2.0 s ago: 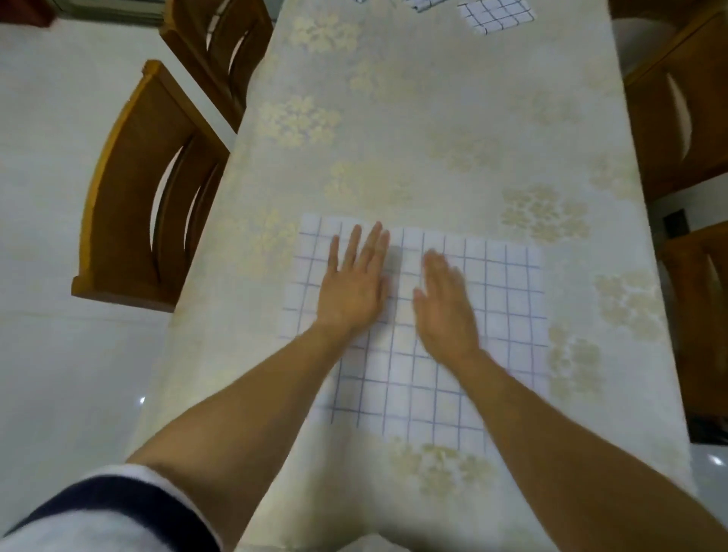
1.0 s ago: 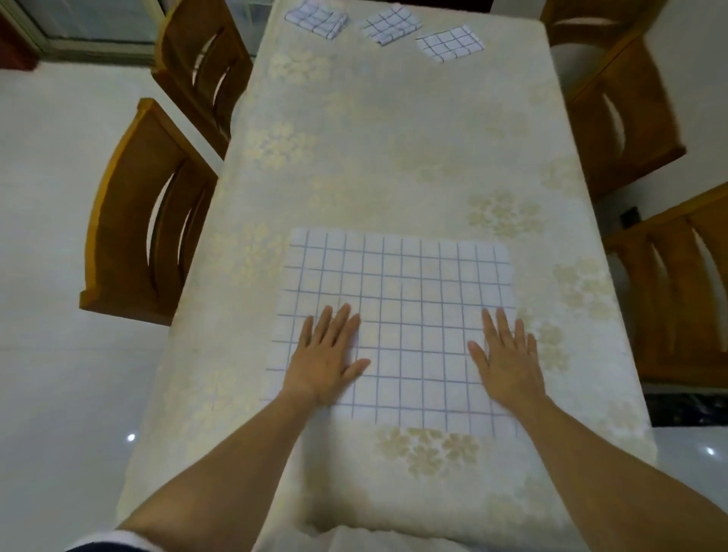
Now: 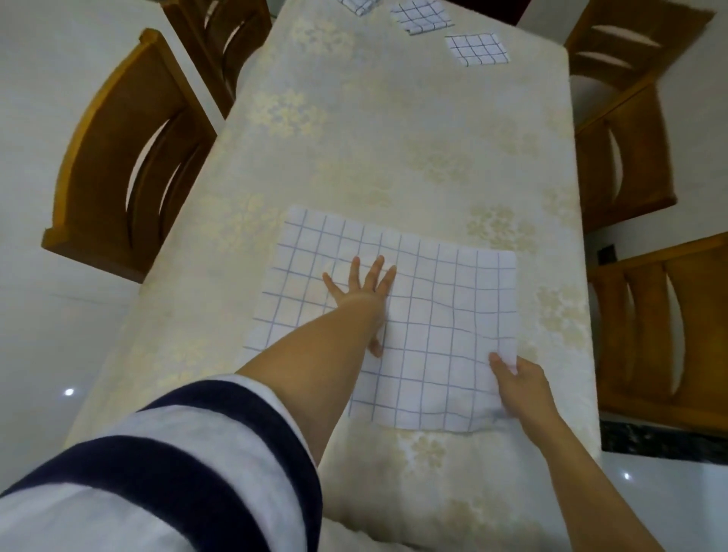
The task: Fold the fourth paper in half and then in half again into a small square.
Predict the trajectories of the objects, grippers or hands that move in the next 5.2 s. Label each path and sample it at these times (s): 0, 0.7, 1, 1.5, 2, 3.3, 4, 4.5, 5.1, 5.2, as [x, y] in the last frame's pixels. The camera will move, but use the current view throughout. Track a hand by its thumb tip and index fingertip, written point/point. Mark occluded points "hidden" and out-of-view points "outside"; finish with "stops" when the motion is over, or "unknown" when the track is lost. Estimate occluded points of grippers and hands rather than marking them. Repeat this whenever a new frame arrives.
white grid-patterned sheet: [392, 319] [375, 324] [325, 317] [321, 299] [326, 307] [326, 307] [326, 307] [334, 307] [334, 312] [337, 318]
left hand: [379, 357]/[384, 265] [374, 314]/[363, 253] [311, 278]/[306, 238] [279, 249]/[280, 223] [282, 260]/[278, 230] [306, 282]/[306, 255] [391, 415]/[386, 345] [371, 341]/[393, 324] [380, 338]/[389, 327] [387, 323]/[389, 315]
right hand: [495, 350]/[490, 361] [435, 307]/[431, 279] [350, 278]/[357, 241] [284, 281]/[302, 262] [290, 299]/[303, 259] [367, 336]/[381, 283] [399, 271]/[402, 245] [365, 359]/[377, 364] [374, 353]/[382, 363] [386, 355]/[393, 363]

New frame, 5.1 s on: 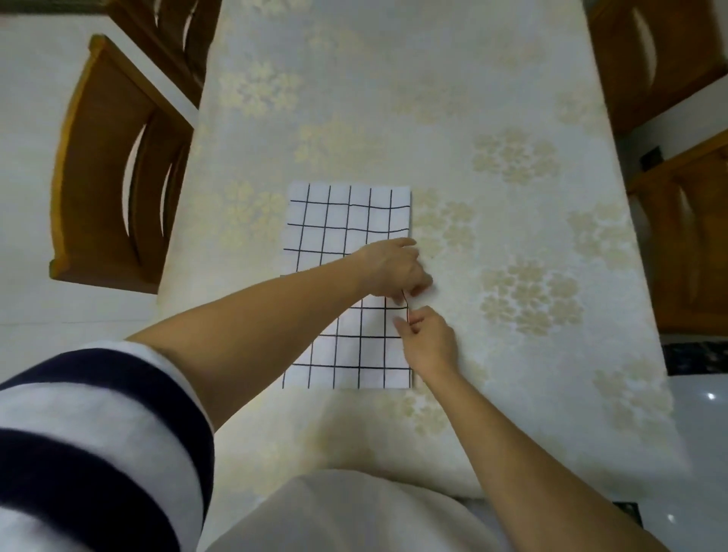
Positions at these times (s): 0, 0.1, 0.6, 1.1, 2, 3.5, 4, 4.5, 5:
white grid-patterned sheet: [347, 285] [350, 291] [415, 319] [416, 308] [416, 308] [366, 308] [363, 313] [357, 306] [357, 306]
left hand: [399, 302]/[406, 289] [403, 285]/[403, 277] [355, 246]/[345, 251] [394, 283]/[391, 251] [418, 324]/[403, 255] [320, 272]/[316, 236] [303, 277]/[306, 244] [309, 279]/[303, 243] [307, 278]/[313, 248]
right hand: [394, 318]/[405, 327] [407, 318]/[417, 325] [492, 269]/[498, 276] [403, 286]/[415, 256] [516, 282]/[555, 283] [399, 265]/[405, 234] [339, 305]/[351, 264] [327, 289]/[347, 252] [397, 283]/[400, 252]

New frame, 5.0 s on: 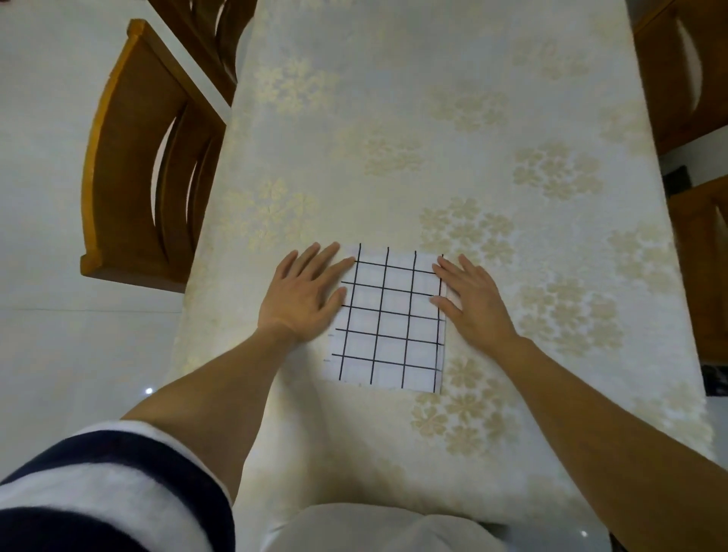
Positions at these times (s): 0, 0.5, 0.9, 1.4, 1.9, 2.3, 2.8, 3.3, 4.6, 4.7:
white grid-patterned sheet: [389, 319] [389, 319] [389, 319] [415, 355] [447, 342] [447, 342] [447, 342] [447, 342] [412, 340] [411, 340]
left hand: [342, 285]/[349, 254] [423, 374]/[434, 292] [429, 333]/[453, 294] [440, 293]/[426, 287] [398, 273]/[392, 251] [402, 317]/[406, 281] [413, 323]/[414, 287] [447, 356]/[446, 285] [364, 298]/[363, 264] [372, 301]/[369, 267]
right hand: [433, 296]/[436, 263] [425, 338]/[448, 282] [429, 360]/[460, 335] [476, 333]/[471, 337] [488, 298]/[505, 265] [473, 337]/[497, 303] [459, 336]/[477, 301] [452, 314]/[468, 273] [387, 336]/[407, 301] [415, 335]/[423, 301]

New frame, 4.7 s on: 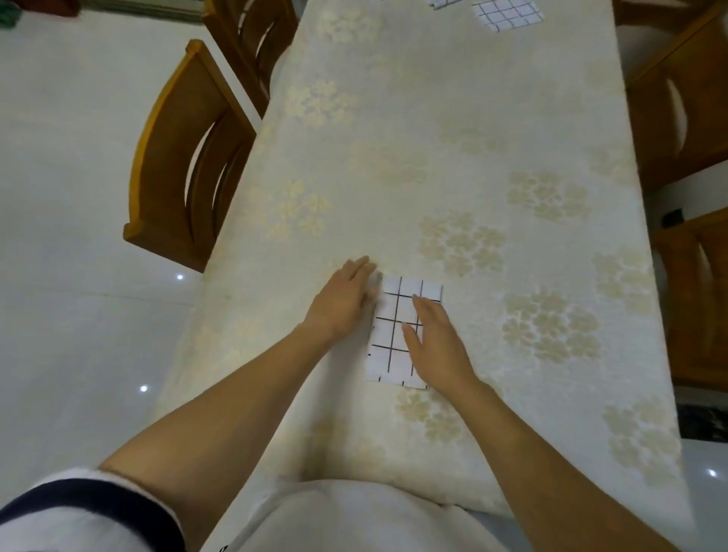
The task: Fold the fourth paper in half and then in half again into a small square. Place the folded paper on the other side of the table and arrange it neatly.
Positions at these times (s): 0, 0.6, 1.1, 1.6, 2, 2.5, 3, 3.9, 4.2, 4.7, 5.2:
white grid-patterned sheet: [403, 330] [412, 332] [416, 346] [424, 341] [427, 338] [427, 338] [427, 338] [427, 338] [433, 356] [401, 367] outside
left hand: [370, 291]/[371, 261] [416, 329]/[438, 291] [432, 322]/[433, 316] [401, 299]/[398, 302] [412, 325]/[414, 292] [416, 313]/[414, 278] [393, 316]/[390, 280] [411, 326]/[414, 298] [409, 330]/[409, 328] [350, 307]/[367, 305] outside
right hand: [406, 323]/[416, 295] [421, 332]/[460, 294] [431, 338]/[443, 338] [472, 317]/[474, 325] [418, 322]/[429, 290] [420, 306]/[430, 273] [443, 329]/[460, 295] [431, 330]/[443, 305] [443, 337]/[448, 336] [458, 317]/[458, 322] outside/[486, 543]

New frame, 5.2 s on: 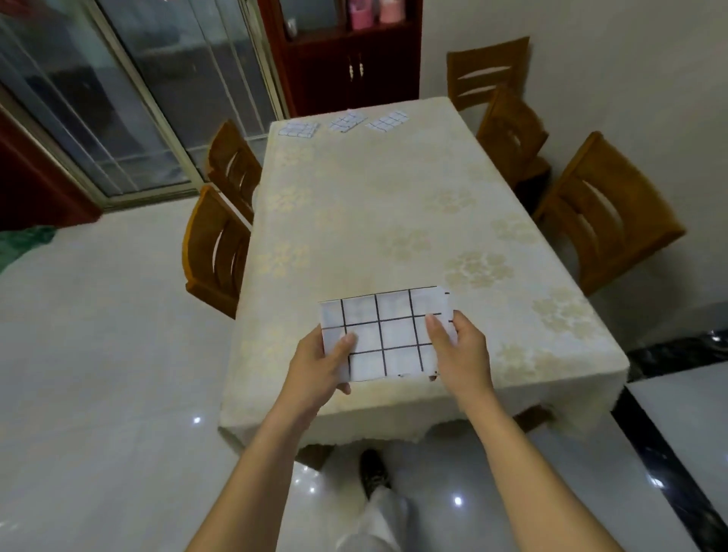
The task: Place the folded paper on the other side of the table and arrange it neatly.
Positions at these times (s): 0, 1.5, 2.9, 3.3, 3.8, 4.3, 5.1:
white grid-patterned sheet: [387, 333] [50, 276] [99, 106] [126, 57] [154, 33] [197, 21] [286, 6]
left hand: [353, 333]/[357, 334] [72, 259]/[92, 275] [114, 113]/[116, 129] [130, 67]/[130, 78] [162, 42]/[166, 48] [207, 31]/[207, 38] [297, 14]/[298, 20]
right hand: [427, 317]/[423, 322] [150, 263]/[154, 259] [156, 118]/[155, 117] [168, 68]/[172, 68] [188, 42]/[187, 44] [224, 33]/[222, 33] [303, 17]/[303, 21]

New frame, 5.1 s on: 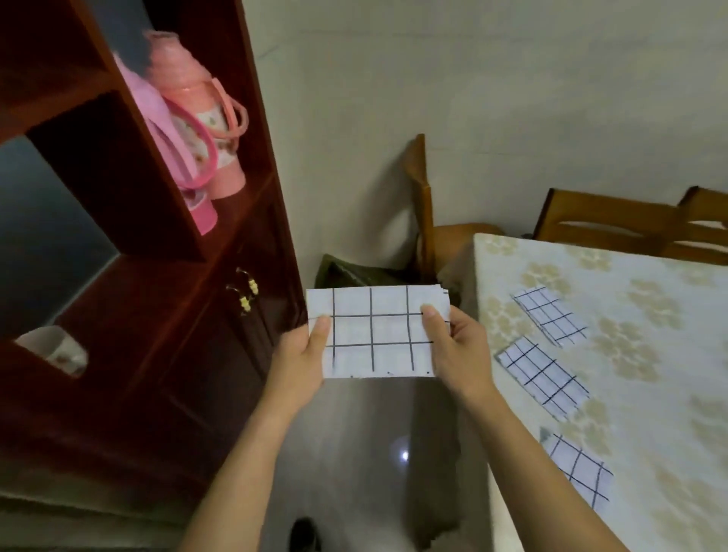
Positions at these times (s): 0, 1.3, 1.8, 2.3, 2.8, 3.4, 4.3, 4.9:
white grid-patterned sheet: [378, 331] [513, 197] [526, 246] [528, 254] stops
folded white grid-patterned sheet: [551, 315] [551, 315] [551, 315] [551, 315] [551, 315] [551, 315] [542, 305] [539, 298]
left hand: [325, 317]/[344, 328] [492, 183]/[500, 192] [504, 247]/[502, 252] [494, 261]/[490, 267] [513, 246]/[514, 247] [511, 253]/[510, 250] [534, 290]/[528, 287] [517, 282]/[517, 277]
right hand: [428, 309]/[413, 316] [534, 211]/[532, 214] [551, 260]/[558, 265] [506, 263]/[529, 267] [499, 260]/[524, 262] [511, 254]/[527, 265] [513, 299]/[533, 301] [506, 299]/[526, 300]

